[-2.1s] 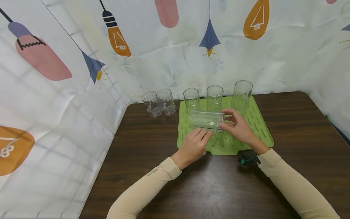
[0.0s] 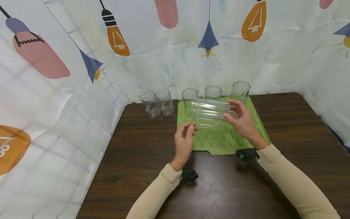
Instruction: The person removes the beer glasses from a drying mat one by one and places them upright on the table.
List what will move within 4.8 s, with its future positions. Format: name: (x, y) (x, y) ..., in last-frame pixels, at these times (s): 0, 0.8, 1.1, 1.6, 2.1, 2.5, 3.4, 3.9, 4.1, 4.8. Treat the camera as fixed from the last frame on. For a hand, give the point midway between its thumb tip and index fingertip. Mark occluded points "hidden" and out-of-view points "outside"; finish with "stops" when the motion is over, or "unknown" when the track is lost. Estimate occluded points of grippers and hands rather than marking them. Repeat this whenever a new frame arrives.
clear glass beer mug: (211, 109) (208, 110) (208, 110) (206, 110) (205, 110) (203, 110) (195, 108) (188, 105) (184, 105) (177, 108)
left hand: (190, 125) (189, 123) (189, 122) (189, 122) (187, 122) (186, 123) (177, 120) (170, 119) (166, 118) (163, 119)
right hand: (222, 108) (219, 110) (218, 110) (217, 110) (216, 111) (214, 110) (231, 103) (243, 102) (248, 104) (250, 117)

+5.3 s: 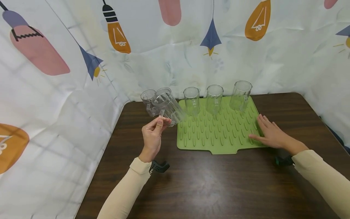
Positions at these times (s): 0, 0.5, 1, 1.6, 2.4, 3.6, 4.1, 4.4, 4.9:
clear glass beer mug: (170, 108) (157, 105) (145, 98) (131, 93) (126, 93) (135, 101) (135, 103) stops
left hand: (159, 119) (148, 115) (135, 108) (122, 103) (117, 102) (127, 108) (128, 109) (128, 109) (128, 112)

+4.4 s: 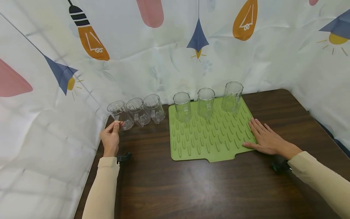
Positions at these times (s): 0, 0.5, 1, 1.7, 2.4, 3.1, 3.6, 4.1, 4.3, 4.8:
left hand: (113, 122) (113, 124) (113, 125) (111, 125) (103, 123) (106, 115) (117, 111) (132, 110) (138, 110) (154, 112)

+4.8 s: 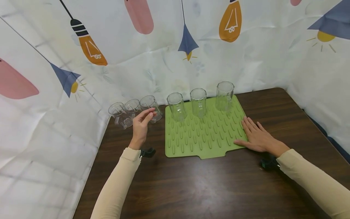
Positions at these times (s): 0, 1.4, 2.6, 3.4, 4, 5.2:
left hand: (147, 111) (166, 114) (178, 113) (176, 113) (174, 114) (171, 121)

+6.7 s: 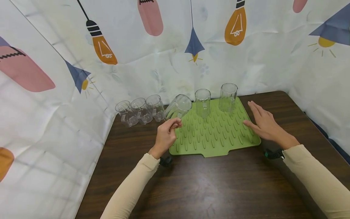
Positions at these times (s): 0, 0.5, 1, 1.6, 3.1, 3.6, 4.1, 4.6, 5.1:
clear glass beer mug: (178, 108) (181, 109) (181, 111) (183, 113) (191, 119) (191, 121) (191, 120) (190, 118) (191, 116)
left hand: (174, 122) (174, 125) (174, 128) (177, 130) (188, 136) (187, 138) (187, 138) (188, 136) (188, 132)
right hand: (243, 111) (239, 107) (231, 104) (219, 105) (197, 116) (196, 120) (196, 119) (196, 118) (198, 115)

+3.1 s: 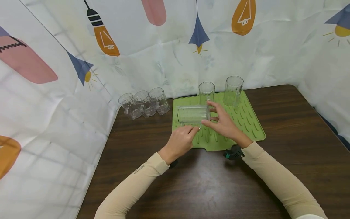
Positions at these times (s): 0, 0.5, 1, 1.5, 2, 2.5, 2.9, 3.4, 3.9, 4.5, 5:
clear glass beer mug: (194, 114) (194, 116) (194, 115) (193, 113) (194, 110) (197, 106) (197, 105) (195, 104) (193, 105) (192, 106) (192, 108)
left hand: (190, 131) (190, 133) (190, 133) (190, 131) (190, 127) (177, 118) (177, 120) (178, 119) (176, 119) (172, 118) (173, 119)
right hand: (200, 111) (199, 114) (199, 114) (199, 112) (201, 110) (204, 106) (204, 105) (203, 104) (201, 106) (199, 108) (200, 109)

